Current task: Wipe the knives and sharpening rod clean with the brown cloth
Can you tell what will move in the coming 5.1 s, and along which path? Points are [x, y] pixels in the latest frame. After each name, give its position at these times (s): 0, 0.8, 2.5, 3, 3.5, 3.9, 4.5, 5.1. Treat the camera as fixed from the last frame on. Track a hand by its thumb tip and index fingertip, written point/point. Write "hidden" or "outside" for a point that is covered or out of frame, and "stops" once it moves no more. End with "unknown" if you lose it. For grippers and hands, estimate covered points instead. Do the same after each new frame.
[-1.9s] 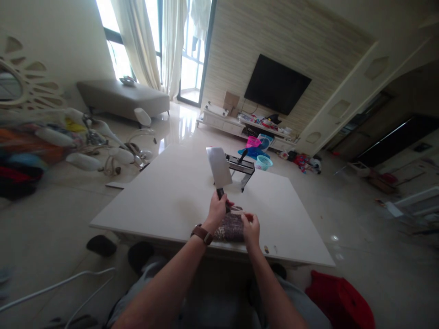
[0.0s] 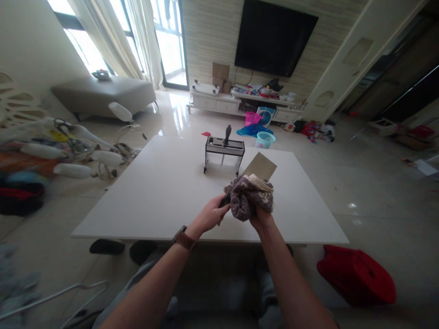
steel cleaver with black handle: [252, 174] [251, 179] [233, 203] [235, 190] [242, 188] [244, 177] stops
brown fluffy cloth: [248, 197] [248, 197] [265, 195] [263, 188] [249, 196] [239, 200] stops
left hand: [234, 205]/[231, 206] [232, 209]/[229, 211] [208, 212]/[203, 215] [218, 208]/[211, 212] [220, 210]/[211, 215] [226, 212]/[226, 213] [230, 213]/[230, 209] [230, 213]/[230, 210]
right hand: [247, 194]/[250, 187] [245, 194]/[248, 187] [261, 191]/[267, 180] [261, 186]/[261, 183] [248, 191]/[249, 187] [235, 198]/[240, 191] stops

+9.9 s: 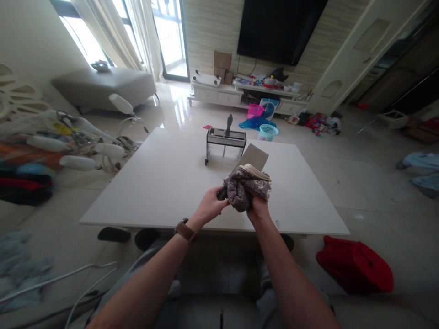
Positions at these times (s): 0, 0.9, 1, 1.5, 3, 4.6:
steel cleaver with black handle: [248, 165] [243, 173] [243, 174] [250, 169] [249, 163] [242, 162]
brown fluffy cloth: [247, 186] [262, 185] [260, 188] [251, 187] [244, 192] [249, 186]
right hand: [245, 185]/[249, 177] [266, 181]/[262, 179] [263, 183]/[262, 176] [253, 181]/[255, 175] [239, 190]/[243, 183] [247, 185]/[249, 179]

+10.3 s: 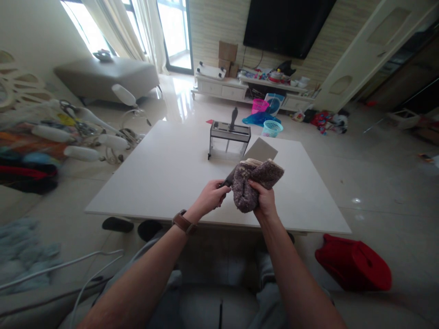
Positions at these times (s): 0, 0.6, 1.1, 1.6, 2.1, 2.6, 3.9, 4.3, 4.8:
steel cleaver with black handle: [252, 158] [239, 157] [237, 153] [252, 157] stops
brown fluffy cloth: [254, 182] [253, 180] [254, 177] [245, 183] [245, 186] stops
right hand: [249, 181]/[254, 175] [250, 177]/[251, 172] [250, 176]/[253, 170] [240, 182]/[243, 176] [238, 186]/[243, 178] stops

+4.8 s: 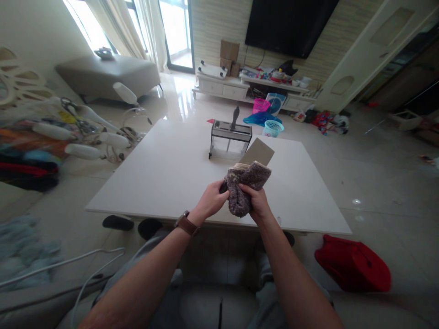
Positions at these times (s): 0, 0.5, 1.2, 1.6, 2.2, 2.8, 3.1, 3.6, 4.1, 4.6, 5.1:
brown fluffy cloth: [245, 186] [245, 186] [248, 186] [253, 182] [247, 185] [257, 182] [254, 183] stops
left hand: [230, 190]/[232, 192] [231, 190]/[232, 193] [233, 192]/[234, 194] [235, 194]/[232, 198] [234, 192]/[235, 194] [231, 192]/[227, 195] [234, 197]/[231, 198] stops
right hand: [239, 185]/[242, 178] [239, 185]/[242, 178] [243, 184]/[247, 178] [251, 178]/[253, 174] [241, 184]/[244, 178] [251, 180]/[255, 174] [251, 180]/[253, 174] [249, 181]/[251, 176] stops

